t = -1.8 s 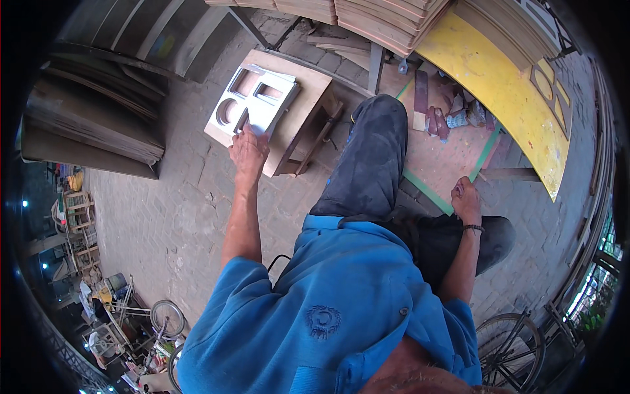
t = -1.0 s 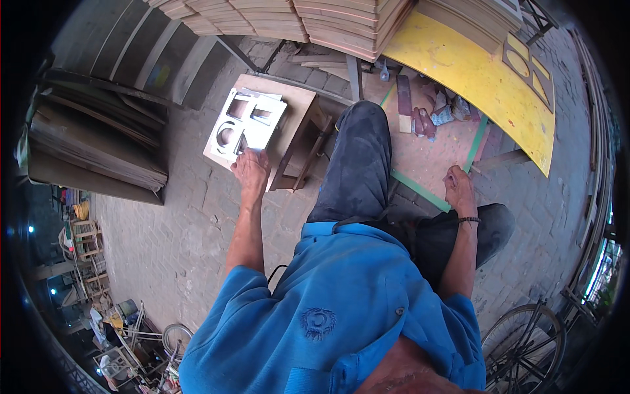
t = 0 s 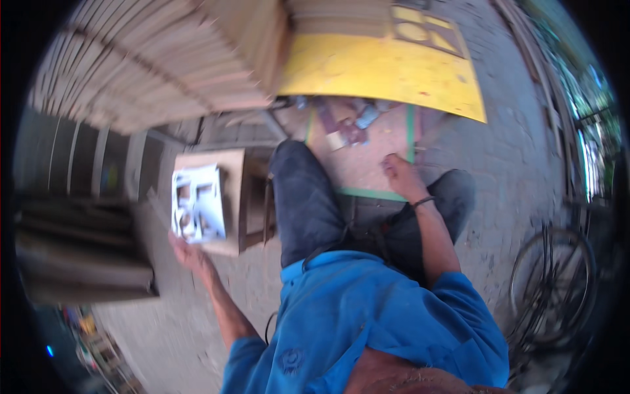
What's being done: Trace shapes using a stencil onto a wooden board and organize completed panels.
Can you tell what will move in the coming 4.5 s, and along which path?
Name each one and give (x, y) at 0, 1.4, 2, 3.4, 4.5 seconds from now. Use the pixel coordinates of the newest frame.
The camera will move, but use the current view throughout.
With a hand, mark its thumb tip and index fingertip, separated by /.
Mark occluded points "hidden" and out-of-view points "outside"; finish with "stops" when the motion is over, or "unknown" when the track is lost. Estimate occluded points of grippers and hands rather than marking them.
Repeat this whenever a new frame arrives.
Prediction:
white stencil panel with shape cutouts: (160, 212) (423, 80) stops
pink cloth rag: (388, 165) hidden hidden (404, 183) (418, 185)
left hand: (178, 240)/(174, 231) (405, 117)/(407, 90) (406, 118)/(406, 91) (390, 166)/(389, 174) (315, 170)/(299, 148)
right hand: (390, 168)/(386, 164) (459, 97)/(463, 96) (456, 94)/(461, 93) (410, 186)/(405, 169) (416, 187)/(411, 172)

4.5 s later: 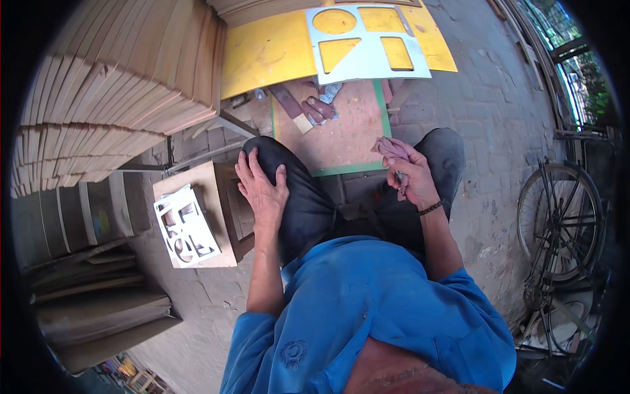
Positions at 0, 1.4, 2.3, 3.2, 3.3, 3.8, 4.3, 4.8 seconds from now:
pink cloth rag: (394, 154) (373, 162) (335, 137) (298, 156) (285, 171) (268, 169) (273, 173) (277, 179)
left hand: (283, 166)/(260, 149) (285, 167)/(258, 149) (342, 147)/(339, 139) (292, 162)/(297, 138) (281, 172)/(291, 148) (276, 167)/(281, 154) (280, 175)/(285, 161) (286, 185)/(291, 179)
right hand: (392, 157)/(383, 142) (370, 154)/(364, 148) (419, 176)/(416, 159) (389, 297)/(390, 299) (388, 302)/(388, 304) (399, 332)/(398, 337) (401, 320)/(401, 329) (399, 308)/(401, 317)

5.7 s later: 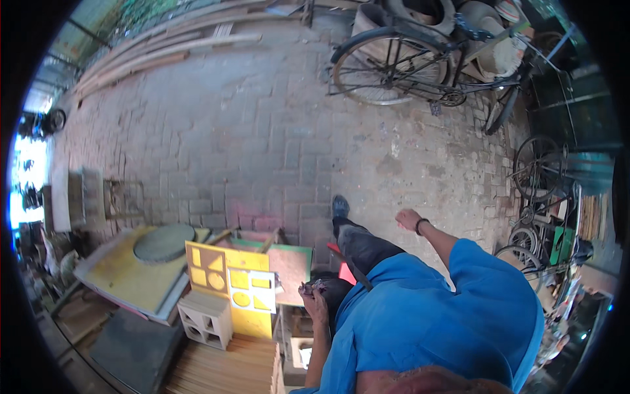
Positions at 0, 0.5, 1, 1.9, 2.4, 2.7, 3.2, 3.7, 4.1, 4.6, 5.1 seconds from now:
pink cloth rag: (311, 289) (299, 246) (345, 180) (502, 153) (526, 184) (532, 202) (543, 209) (553, 211) (556, 229) (553, 235) (543, 264)
left hand: (314, 287)/(307, 283) (309, 246)/(309, 243) (353, 179)/(350, 180) (497, 155)/(493, 153) (526, 186)/(524, 184) (531, 203)/(530, 199) (543, 208)/(542, 206) (553, 210)/(551, 212) (557, 226)/(556, 227) (554, 236)/(552, 234) (545, 263)/(542, 264)
right hand: (396, 220)/(400, 225) (401, 241)/(402, 244) (394, 281)/(392, 283) (504, 159)/(501, 162) (525, 192)/(522, 192) (531, 209)/(529, 209) (542, 212)/(540, 214) (554, 213)/(552, 214) (554, 231)/(552, 232) (554, 234)/(552, 234) (543, 270)/(540, 270)

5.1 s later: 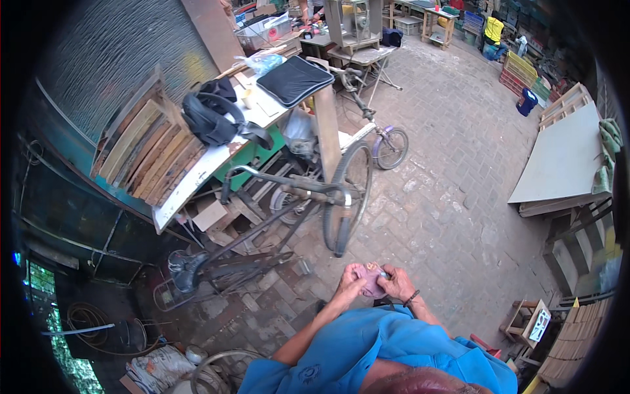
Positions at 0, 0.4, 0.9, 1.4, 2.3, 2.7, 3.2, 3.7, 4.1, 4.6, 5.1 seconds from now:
pink cloth rag: (370, 281) (446, 246) (468, 192) (470, 146) (462, 104) (453, 74) (457, 63) (459, 64) (449, 54) (437, 43) (439, 40)
small yellow and blue glue bottle: (382, 274) (456, 241) (477, 183) (480, 138) (467, 94) (460, 75) (463, 64) (464, 66) (457, 52) (443, 41) (441, 39)
left hand: (365, 279)/(360, 265) (441, 243)/(438, 238) (465, 185)/(462, 189) (464, 134)/(458, 136) (453, 97)/(454, 107) (446, 67)/(449, 72) (454, 60)/(455, 64) (456, 60)/(457, 64) (442, 53)/(444, 56) (429, 41)/(432, 44) (433, 39)/(435, 41)
right hand: (381, 277)/(380, 272) (452, 243)/(451, 244) (471, 185)/(473, 185) (476, 137)/(477, 142) (464, 96)/(463, 97) (458, 75)/(457, 77) (462, 63)/(457, 66) (466, 67)/(464, 69) (454, 51)/(453, 54) (442, 41)/(443, 44) (443, 40)/(444, 41)

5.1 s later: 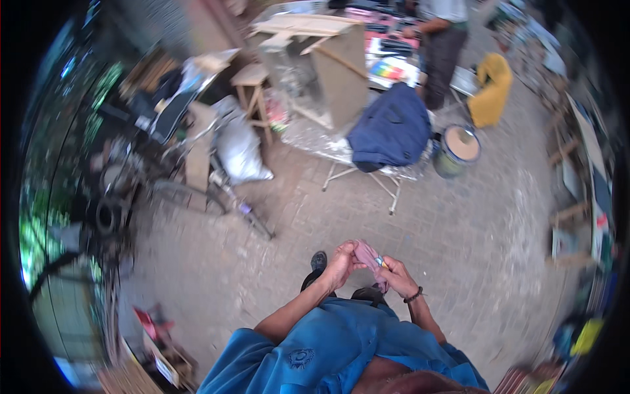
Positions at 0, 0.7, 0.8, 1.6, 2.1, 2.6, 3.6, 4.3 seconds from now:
pink cloth rag: (368, 258) (260, 296) (235, 300) (184, 281) (174, 294) (200, 285) hidden hidden
small yellow and blue glue bottle: (381, 262) (270, 296) (244, 301) (182, 280) (174, 298) (195, 280) (275, 240) (310, 254)
left hand: (353, 240)/(361, 244) (252, 295)/(247, 292) (230, 300)/(225, 296) (186, 298)/(195, 293) (169, 290)/(174, 289) (203, 279)/(202, 280) (285, 235)/(284, 237) (307, 256)/(308, 256)
right hand: (375, 269)/(375, 271) (270, 303)/(271, 304) (244, 308)/(246, 307) (180, 286)/(186, 281) (183, 303)/(178, 293) (239, 296)/(248, 291) (389, 217)/(394, 213) (394, 99)/(394, 99)

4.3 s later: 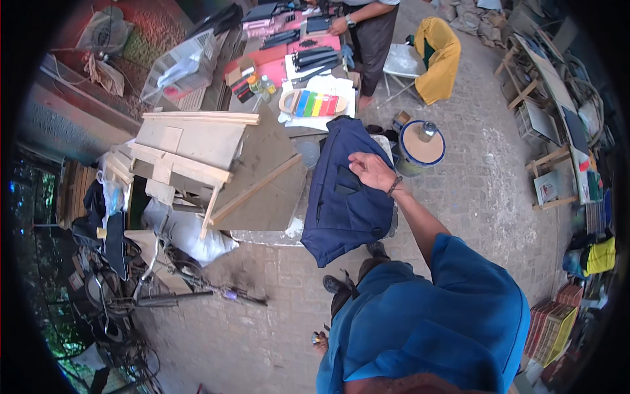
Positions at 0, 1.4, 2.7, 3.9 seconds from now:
small yellow and blue glue bottle: (316, 338) (334, 307) (340, 312) (337, 312)
left hand: (314, 342)/(315, 338) (341, 303)/(335, 303) (344, 301)/(341, 304) (344, 307)/(341, 307)
right hand: (353, 167)/(352, 161) (334, 153)/(332, 156) (333, 153)/(327, 151) (380, 170)/(373, 169)

